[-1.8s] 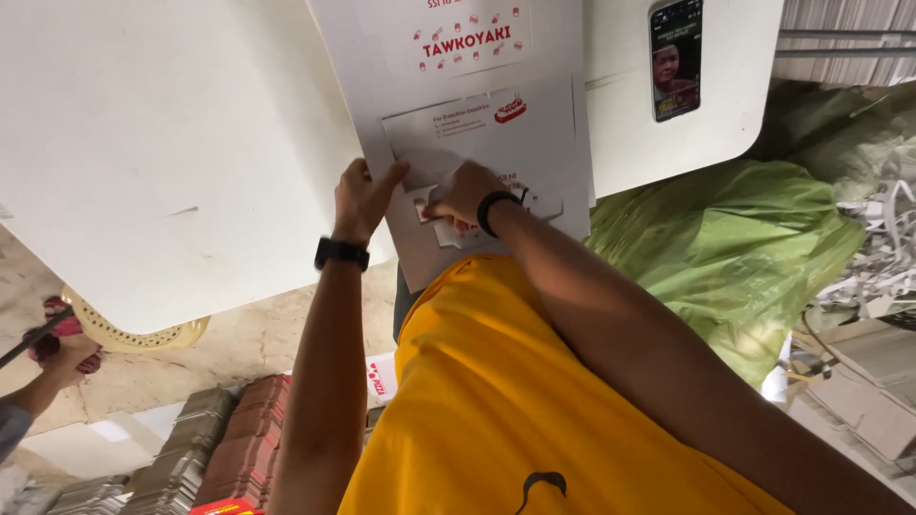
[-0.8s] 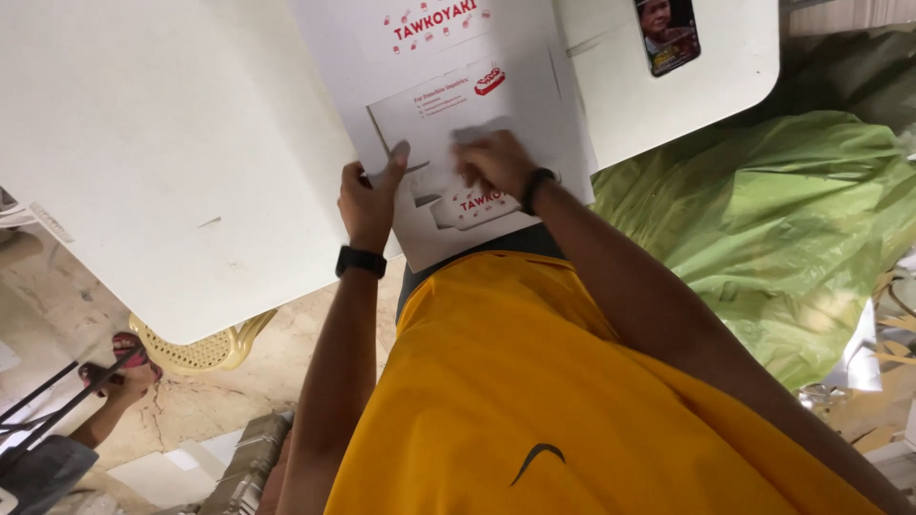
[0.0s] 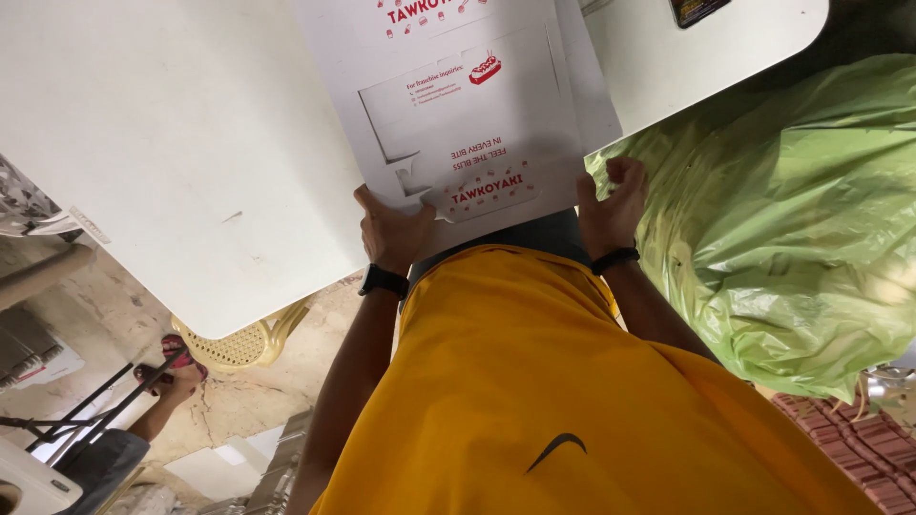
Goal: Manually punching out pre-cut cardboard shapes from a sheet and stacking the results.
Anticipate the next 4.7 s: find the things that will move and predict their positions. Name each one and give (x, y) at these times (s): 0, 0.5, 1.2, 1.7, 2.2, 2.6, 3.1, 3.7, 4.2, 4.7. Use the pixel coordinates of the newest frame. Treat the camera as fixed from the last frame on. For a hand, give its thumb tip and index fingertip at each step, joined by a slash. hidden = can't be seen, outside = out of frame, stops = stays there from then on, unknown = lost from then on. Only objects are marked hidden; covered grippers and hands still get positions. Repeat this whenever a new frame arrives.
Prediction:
left hand: (427, 206)/(381, 191) (412, 217)/(358, 183) (417, 176)/(389, 184) (399, 188)/(369, 191) (406, 182)/(369, 178) (409, 177)/(386, 182) (404, 180)/(374, 188) (406, 179)/(352, 170) (412, 171)/(384, 177) (410, 182)/(369, 174)
right hand: (587, 178)/(612, 169) (415, 189)/(435, 208) (407, 178)/(427, 202) (402, 185)/(436, 205) (408, 184)/(430, 199) (402, 187)/(429, 199) (406, 190)/(433, 199) (396, 189)/(427, 196) (415, 198)/(438, 176) (410, 186)/(432, 201)

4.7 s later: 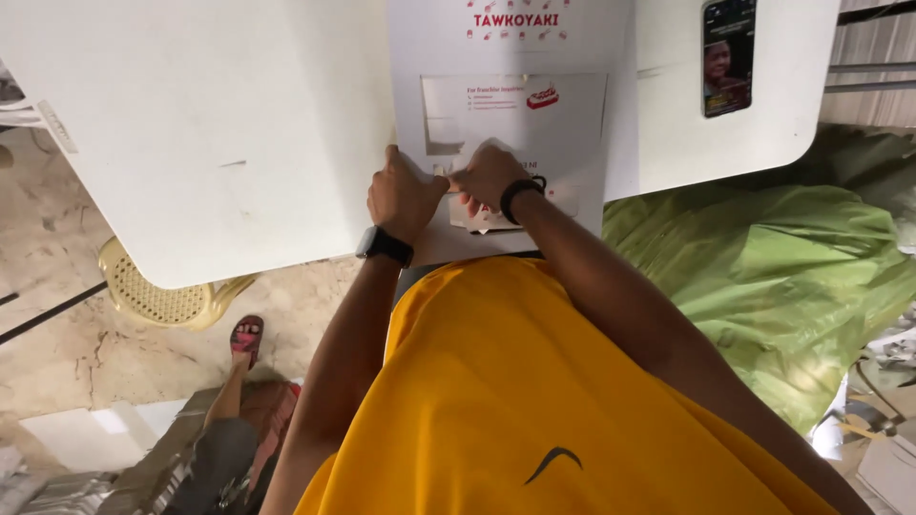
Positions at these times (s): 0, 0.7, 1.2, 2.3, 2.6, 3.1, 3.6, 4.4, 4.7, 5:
left hand: (444, 181)/(405, 162) (526, 191)/(509, 107) (552, 196)/(595, 110) (572, 212)/(588, 110) (572, 204)/(590, 110) (571, 217)/(589, 108) (567, 210)/(594, 107) (592, 144)/(535, 49) (606, 125)/(519, 48) (597, 126)/(513, 45)
right hand: (447, 185)/(463, 205) (621, 205)/(614, 220) (608, 212)/(591, 221) (602, 169)/(570, 187) (619, 172)/(576, 184) (612, 178)/(574, 188) (624, 175)/(590, 192) (584, 153)/(599, 190) (585, 156)/(605, 183) (584, 159)/(597, 181)

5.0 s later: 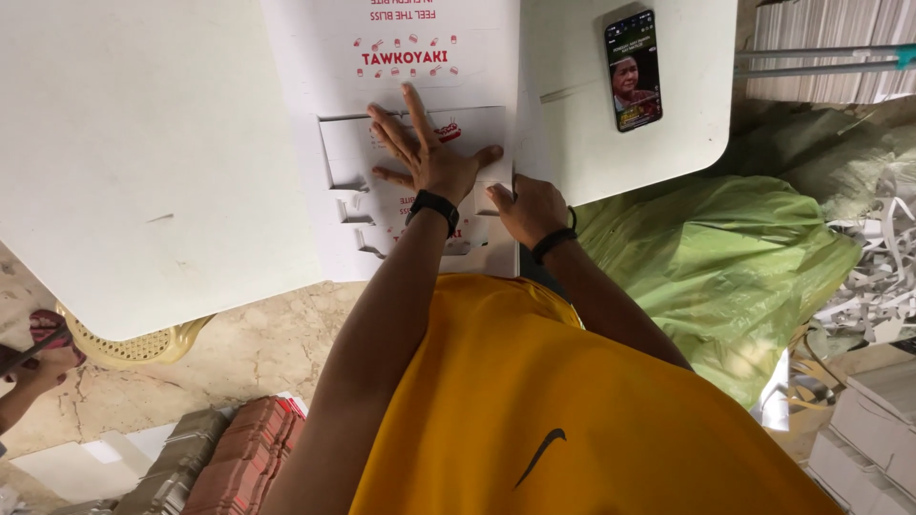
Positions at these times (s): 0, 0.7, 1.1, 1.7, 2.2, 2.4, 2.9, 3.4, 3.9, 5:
left hand: (501, 157)/(402, 89) (501, 146)/(403, 91) (500, 157)/(413, 93) (509, 206)/(443, 117) (503, 202)/(444, 116) (498, 197)/(444, 116) (496, 196)/(446, 119) (493, 200)/(445, 120) (488, 175)/(447, 121) (447, 280)/(441, 262)
right hand: (493, 189)/(511, 206) (510, 119)/(522, 115) (509, 185)/(518, 195) (492, 191)/(511, 214) (490, 190)/(513, 212) (481, 185)/(512, 209) (489, 186)/(516, 204) (493, 188)/(521, 214) (480, 186)/(487, 193) (485, 247)/(475, 251)

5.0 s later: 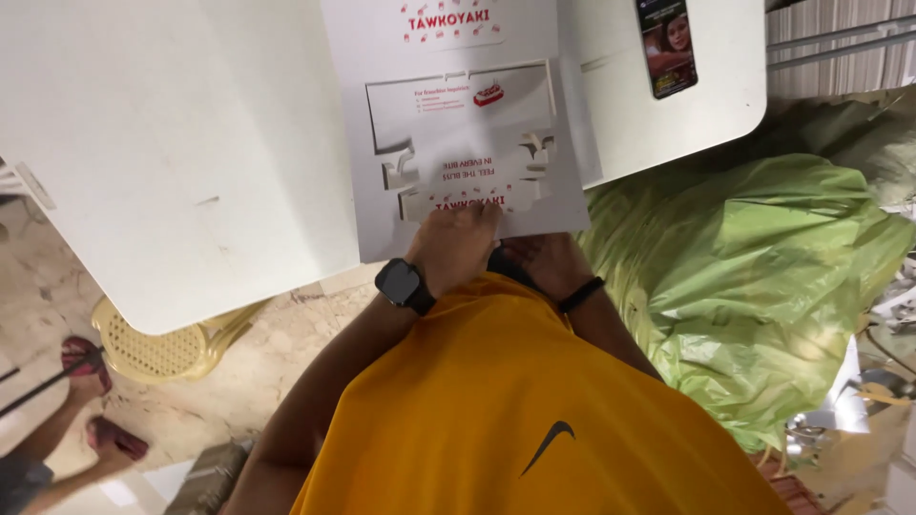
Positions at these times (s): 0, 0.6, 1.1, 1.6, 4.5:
stack of white pre-cut Tawkoyaki sheets: (454, 60) (462, 63) (455, 60) (512, 12) (447, 80)
bundle of die-cut Tawkoyaki box blanks: (465, 143) (473, 155) (768, 216) (824, 118) hidden
left hand: (492, 242)/(485, 223) (497, 163)/(487, 136) (525, 260)/(525, 192) (720, 84)/(682, 69) unknown
right hand: (527, 215)/(516, 221) (509, 200)/(517, 193) (791, 275)/(833, 243) (870, 89)/(842, 47) (481, 255)/(482, 212)

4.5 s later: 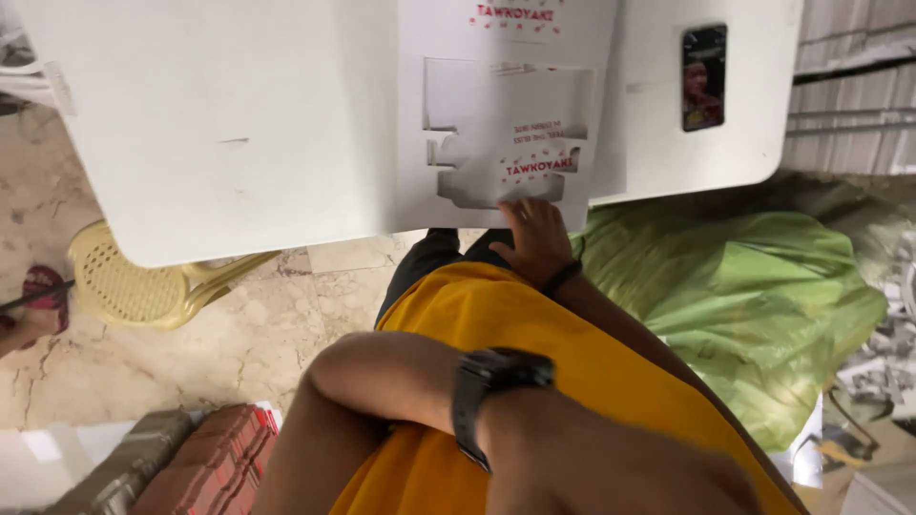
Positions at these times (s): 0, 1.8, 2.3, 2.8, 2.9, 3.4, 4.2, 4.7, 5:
stack of white pre-cut Tawkoyaki sheets: (512, 54) outside outside outside outside (581, 61) (486, 73) (591, 39) outside

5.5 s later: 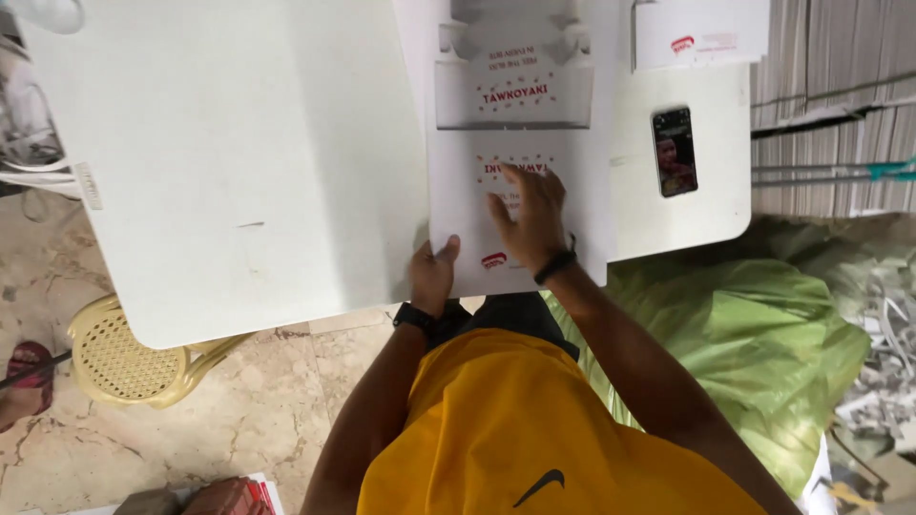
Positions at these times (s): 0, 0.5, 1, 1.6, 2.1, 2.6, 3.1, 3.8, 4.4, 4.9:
left hand: (461, 234)/(455, 245) (456, 257)/(436, 266) (455, 247)/(427, 259) (449, 230)/(428, 237) (444, 235)/(425, 243) (454, 243)/(429, 260) (453, 273)/(444, 283) (434, 293)/(459, 278) (440, 288)/(464, 281) (513, 279)/(508, 288)
right hand: (489, 193)/(505, 161) (500, 243)/(506, 251) (457, 246)/(472, 271) (442, 233)/(468, 260) (446, 242)/(470, 263) (450, 248)/(463, 262) (446, 255)/(466, 267) (503, 268)/(530, 271) stops

